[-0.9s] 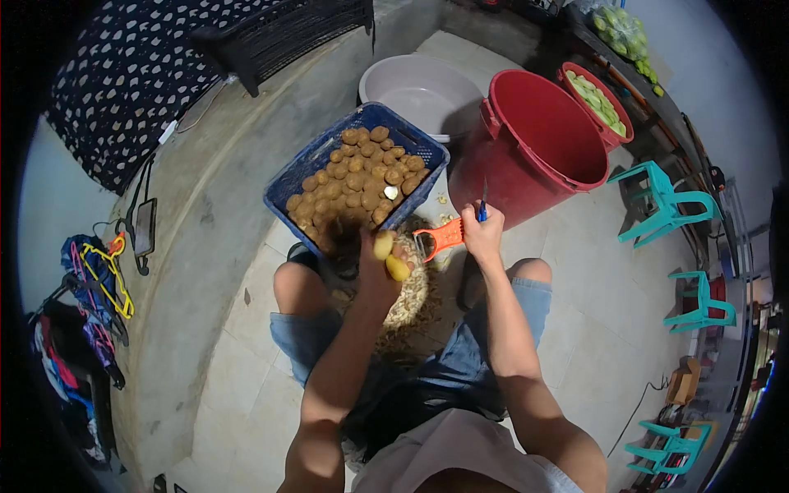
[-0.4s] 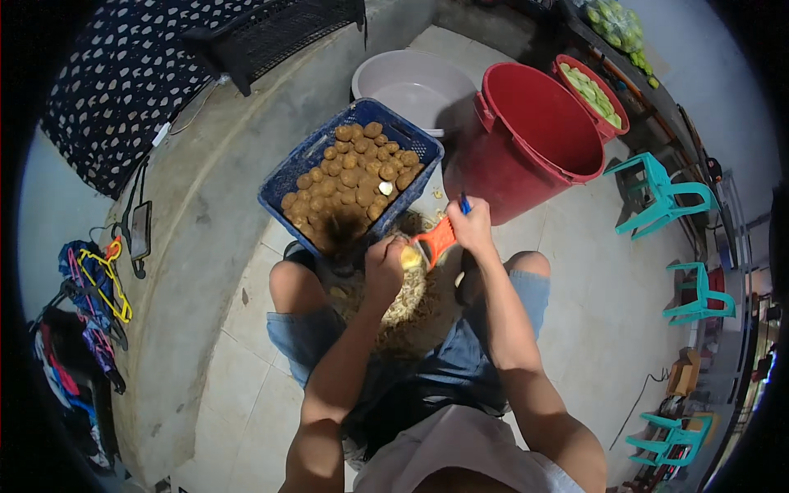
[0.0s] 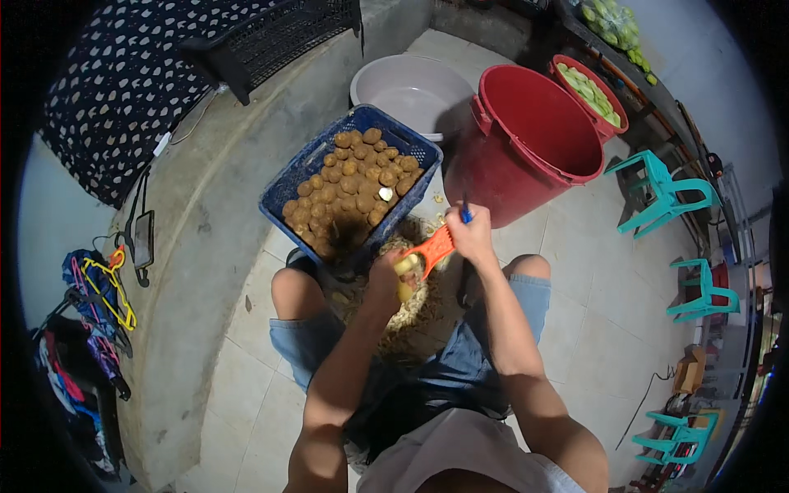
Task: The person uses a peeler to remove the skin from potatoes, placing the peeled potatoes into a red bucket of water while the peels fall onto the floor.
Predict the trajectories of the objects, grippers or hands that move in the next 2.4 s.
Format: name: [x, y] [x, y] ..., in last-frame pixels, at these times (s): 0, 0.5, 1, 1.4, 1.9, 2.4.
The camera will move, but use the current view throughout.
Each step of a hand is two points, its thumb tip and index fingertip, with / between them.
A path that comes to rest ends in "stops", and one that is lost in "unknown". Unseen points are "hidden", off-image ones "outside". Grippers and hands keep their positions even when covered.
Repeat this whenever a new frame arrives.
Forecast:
orange peeler: [430, 251] [487, 230] [559, 244] [534, 252] [499, 257] [471, 249]
blue-handled knife: [466, 213] [526, 204] [573, 223] [557, 220] [522, 217] [497, 208]
peeled yellow potato: [406, 265] [396, 266] [504, 100] hidden hidden hidden
peeled yellow potato: [403, 291] [399, 289] [519, 109] hidden hidden hidden
left hand: [398, 248]/[409, 257] [388, 257]/[397, 265] [498, 125]/[502, 131] [420, 222]/[419, 221] [374, 190]/[369, 186] [378, 184]/[371, 177]
right hand: [451, 210]/[460, 223] [507, 198]/[504, 209] [562, 210]/[559, 223] [541, 214]/[541, 222] [501, 215]/[510, 227] [477, 209]/[487, 222]

